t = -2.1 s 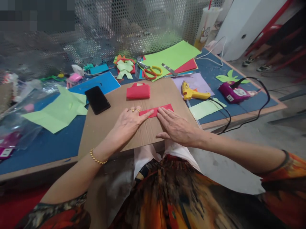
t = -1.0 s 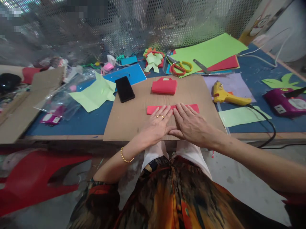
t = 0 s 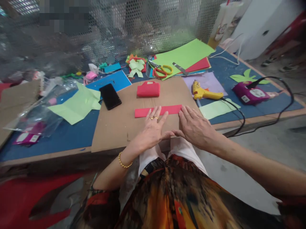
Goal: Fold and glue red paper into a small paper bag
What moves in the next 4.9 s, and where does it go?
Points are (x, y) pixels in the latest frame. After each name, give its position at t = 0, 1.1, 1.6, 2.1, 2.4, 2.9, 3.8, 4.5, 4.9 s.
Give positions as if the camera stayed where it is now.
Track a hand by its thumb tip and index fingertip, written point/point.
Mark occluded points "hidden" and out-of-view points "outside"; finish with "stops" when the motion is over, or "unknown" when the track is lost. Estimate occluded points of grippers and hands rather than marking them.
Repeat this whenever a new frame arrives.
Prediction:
red paper strip: (159, 111) (158, 111) (156, 111) (157, 110) (157, 111) (151, 124) stops
small metal knife: (180, 67) (180, 67) (176, 65) (186, 52) (215, 92) (195, 141) (192, 132) (190, 131) (186, 135)
left hand: (175, 135)/(167, 112) (165, 128)/(152, 112) (166, 125)/(158, 113) (164, 123)/(159, 113) (165, 124)/(159, 114) (159, 130)/(153, 118) (161, 127)/(160, 119) (157, 127)/(160, 122) (154, 128)/(159, 125)
right hand: (171, 128)/(178, 112) (167, 132)/(169, 113) (179, 66)/(180, 64) (191, 46)/(192, 58) (222, 97)/(219, 106) (200, 145)/(194, 141) (196, 135)/(190, 132) (197, 135)/(188, 133) (192, 135)/(184, 136)

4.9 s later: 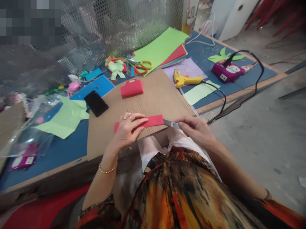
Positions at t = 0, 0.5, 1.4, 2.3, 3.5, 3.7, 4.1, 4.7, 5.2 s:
red paper strip: (140, 123) (140, 124) (140, 124) (150, 126) (150, 125) (150, 126) (150, 125) (150, 127) (149, 128)
small metal knife: (174, 125) (170, 126) (169, 129) (174, 127) (170, 130) (166, 130) (162, 132) (157, 136) (153, 138)
left hand: (143, 125)/(148, 121) (147, 121)/(157, 118) (147, 120)/(157, 118) (158, 121)/(166, 115) (146, 128)/(156, 119) stops
right hand: (179, 123)/(173, 126) (175, 124)/(172, 127) (173, 126)/(172, 129) (178, 125)/(177, 127) (174, 126)/(174, 129) (171, 127)/(171, 130) (169, 129)/(168, 131) (163, 132)/(163, 135) (160, 133)/(160, 136)

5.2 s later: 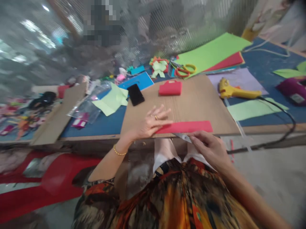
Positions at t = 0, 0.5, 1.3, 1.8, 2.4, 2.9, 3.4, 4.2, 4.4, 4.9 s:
red paper strip: (178, 128) (187, 124) (188, 125) (189, 126) (192, 123) (184, 118) (183, 112) (181, 126) (176, 122) (172, 126)
small metal knife: (185, 137) (195, 134) (189, 137) (194, 138) (201, 140) (201, 140) (200, 139) (192, 132) (184, 130) (184, 134)
left hand: (161, 124)/(172, 121) (168, 123)/(184, 123) (169, 122)/(183, 123) (168, 123)/(183, 123) (182, 128)/(182, 121) (178, 125)/(173, 119) (177, 119)/(171, 118) (177, 127)/(177, 130) (173, 124)/(177, 122) (161, 140)/(164, 125)
right hand: (190, 136)/(188, 139) (202, 133)/(199, 135) (194, 135)/(191, 137) unknown

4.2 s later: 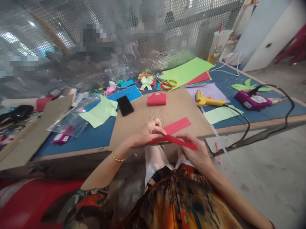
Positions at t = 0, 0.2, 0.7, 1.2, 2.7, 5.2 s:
red paper strip: (169, 134) (165, 130) (161, 134) (174, 133) (172, 134) (145, 123)
small metal knife: (178, 139) (172, 137) (171, 141) (171, 142) (164, 147) (177, 94)
left hand: (165, 135)/(166, 138) (162, 132)/(165, 130) (152, 149)/(154, 134) (156, 136)/(164, 128) (152, 134)/(163, 134) (130, 127)/(133, 128)
right hand: (178, 138)/(176, 142) (176, 140)/(171, 141) (174, 139)/(171, 140) (175, 141)/(173, 141) (168, 144)/(167, 147) unknown

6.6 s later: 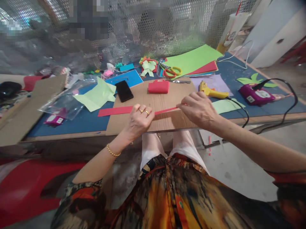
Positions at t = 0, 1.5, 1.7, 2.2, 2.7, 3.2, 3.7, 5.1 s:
red paper strip: (163, 111) (168, 116) (167, 116) (168, 116) (169, 115) (168, 116) (170, 115) (164, 116)
left hand: (150, 113)/(153, 114) (164, 117)/(162, 120) (161, 116)/(160, 120) (161, 114)/(159, 118) (165, 115)/(159, 118) (165, 116)/(159, 118) (170, 118)/(176, 118) (146, 116)/(145, 120)
right hand: (181, 107)/(178, 109) (179, 116)/(180, 119) (180, 115)/(181, 118) (183, 114)/(182, 116) (184, 115)/(184, 118) (185, 116)/(184, 117) (188, 115)/(186, 115) (170, 129)/(168, 117)

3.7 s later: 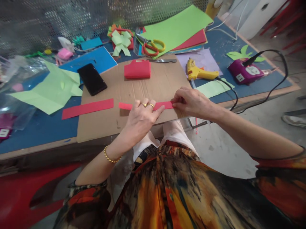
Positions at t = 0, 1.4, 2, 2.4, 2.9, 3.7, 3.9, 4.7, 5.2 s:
red paper strip: (156, 106) (148, 109) stops
left hand: (155, 111)/(163, 109) (128, 111)/(127, 115) (122, 112)/(122, 115) (132, 115)/(141, 105) (153, 129)/(149, 110) (153, 129)/(148, 109) (146, 122)/(142, 112) (134, 109)/(137, 113) (132, 108)/(134, 113)
right hand: (175, 104)/(174, 104) (157, 122)/(153, 109) (158, 121)/(154, 110) (158, 121)/(154, 110) (157, 122)/(153, 109) (166, 111)/(165, 112) (165, 109)/(166, 113) (161, 104)/(164, 108) (162, 102)/(165, 105)

